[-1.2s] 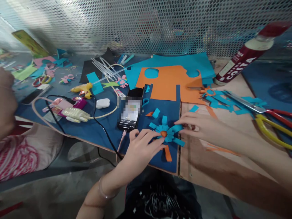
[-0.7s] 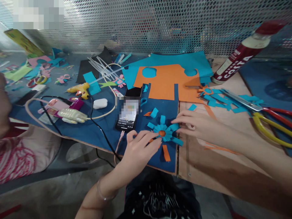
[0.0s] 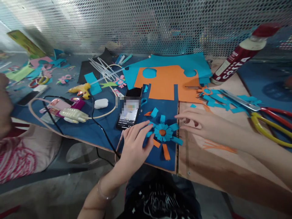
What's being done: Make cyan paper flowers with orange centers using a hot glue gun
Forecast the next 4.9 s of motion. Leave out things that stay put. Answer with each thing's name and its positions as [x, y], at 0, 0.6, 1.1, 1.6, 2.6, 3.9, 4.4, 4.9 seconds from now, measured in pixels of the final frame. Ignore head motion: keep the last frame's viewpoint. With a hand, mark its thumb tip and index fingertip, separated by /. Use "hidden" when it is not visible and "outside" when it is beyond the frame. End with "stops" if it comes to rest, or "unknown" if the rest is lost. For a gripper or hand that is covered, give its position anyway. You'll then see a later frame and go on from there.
left hand: [152, 135]/[155, 127] [153, 136]/[156, 128] [153, 136]/[154, 130] [150, 136]/[154, 132] [147, 135]/[149, 132] [145, 127]/[154, 122] [146, 129]/[155, 122] [143, 128]/[154, 119]
right hand: [180, 125]/[174, 120] [178, 131]/[174, 122] [178, 143]/[186, 147] [179, 143]/[184, 145] [182, 142]/[182, 145] [179, 126]/[172, 122] [178, 123]/[171, 120] [180, 123]/[173, 122]

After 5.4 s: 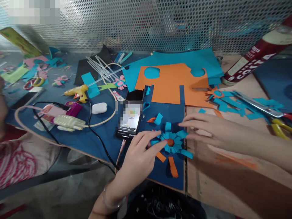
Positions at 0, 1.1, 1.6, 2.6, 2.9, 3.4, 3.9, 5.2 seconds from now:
cyan paper petal loop: [159, 119] [159, 119] [154, 117] [176, 121] [173, 124] [174, 125] [173, 129] hidden
left hand: [152, 144]/[167, 142] [152, 144]/[165, 144] [153, 147]/[166, 148] [171, 146]/[171, 142] [170, 146]/[165, 133] [171, 144]/[168, 141] [170, 145]/[168, 139] [175, 161]/[178, 154]
right hand: [187, 135]/[178, 127] [161, 114]/[159, 114] [151, 118]/[155, 117] [175, 118]/[176, 112] [173, 120]/[173, 118] [178, 120]/[176, 120] [176, 124]/[176, 125] [156, 132]/[154, 131]

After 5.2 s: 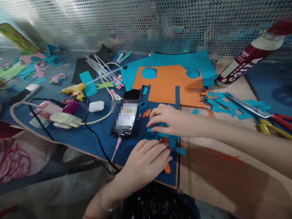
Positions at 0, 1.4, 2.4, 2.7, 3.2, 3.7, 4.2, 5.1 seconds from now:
cyan paper petal loop: [142, 105] [142, 105] [142, 105] [142, 105] [142, 105] [143, 104] [144, 103] [193, 161]
left hand: [168, 157]/[171, 151] [146, 144]/[149, 139] [148, 142]/[149, 138] [150, 144]/[150, 140] [153, 145]/[154, 137] [143, 143]/[147, 137] [146, 144]/[150, 139] [160, 153]/[163, 146]
right hand: [151, 129]/[149, 129] [179, 145]/[181, 142] [182, 133]/[177, 129] [181, 138]/[179, 131] [175, 122]/[169, 122] [146, 108]/[142, 103] [146, 105]/[148, 106] [198, 164]/[202, 170]

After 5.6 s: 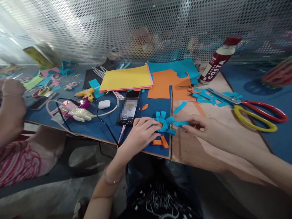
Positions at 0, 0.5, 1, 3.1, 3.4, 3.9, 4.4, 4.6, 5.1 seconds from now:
cyan paper petal loop: [181, 123] [176, 126] [173, 127] hidden [174, 127] stops
left hand: [160, 134]/[161, 130] [161, 134]/[161, 131] [159, 133]/[159, 133] [159, 133]/[160, 132] [153, 129]/[154, 129] [151, 130]/[152, 125] [154, 130]/[156, 123] [159, 132]/[161, 125] [159, 131]/[161, 126]
right hand: [182, 125]/[184, 128] [176, 127]/[175, 128] [174, 128]/[174, 129] unknown

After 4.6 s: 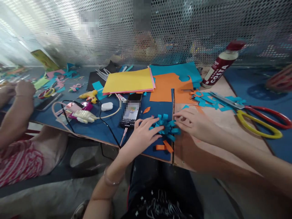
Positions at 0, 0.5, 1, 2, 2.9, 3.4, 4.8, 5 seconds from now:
cyan paper flower with orange center: [164, 128] [163, 128] [163, 128] [164, 127] [161, 125] [160, 123] stops
left hand: [160, 135]/[162, 129] [160, 134]/[162, 129] [161, 134]/[163, 130] [162, 134]/[163, 130] [158, 131]/[160, 127] [156, 129]/[158, 124] stops
right hand: [174, 122]/[172, 117] [158, 115]/[157, 115] [155, 116]/[154, 116] [171, 122]/[169, 118] [170, 126]/[170, 124] [172, 126]/[171, 123] [164, 112]/[160, 112] [164, 113]/[161, 113]

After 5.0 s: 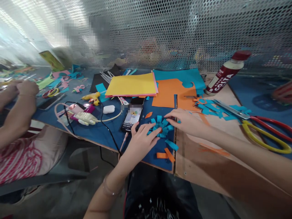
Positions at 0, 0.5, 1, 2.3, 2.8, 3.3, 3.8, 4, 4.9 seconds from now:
left hand: [158, 136]/[161, 130] [158, 137]/[159, 133] [158, 137]/[159, 133] [158, 137]/[160, 132] [156, 135]/[147, 123] [155, 135]/[149, 125] [153, 134]/[151, 129] [151, 132]/[151, 130] [148, 138]/[147, 132]
right hand: [167, 119]/[164, 119] [158, 115]/[159, 117] [158, 118]/[158, 119] [164, 119]/[161, 118] [158, 118]/[152, 120] [159, 119]/[154, 119] [162, 137]/[154, 125] [163, 135]/[154, 124] [171, 132]/[173, 126]

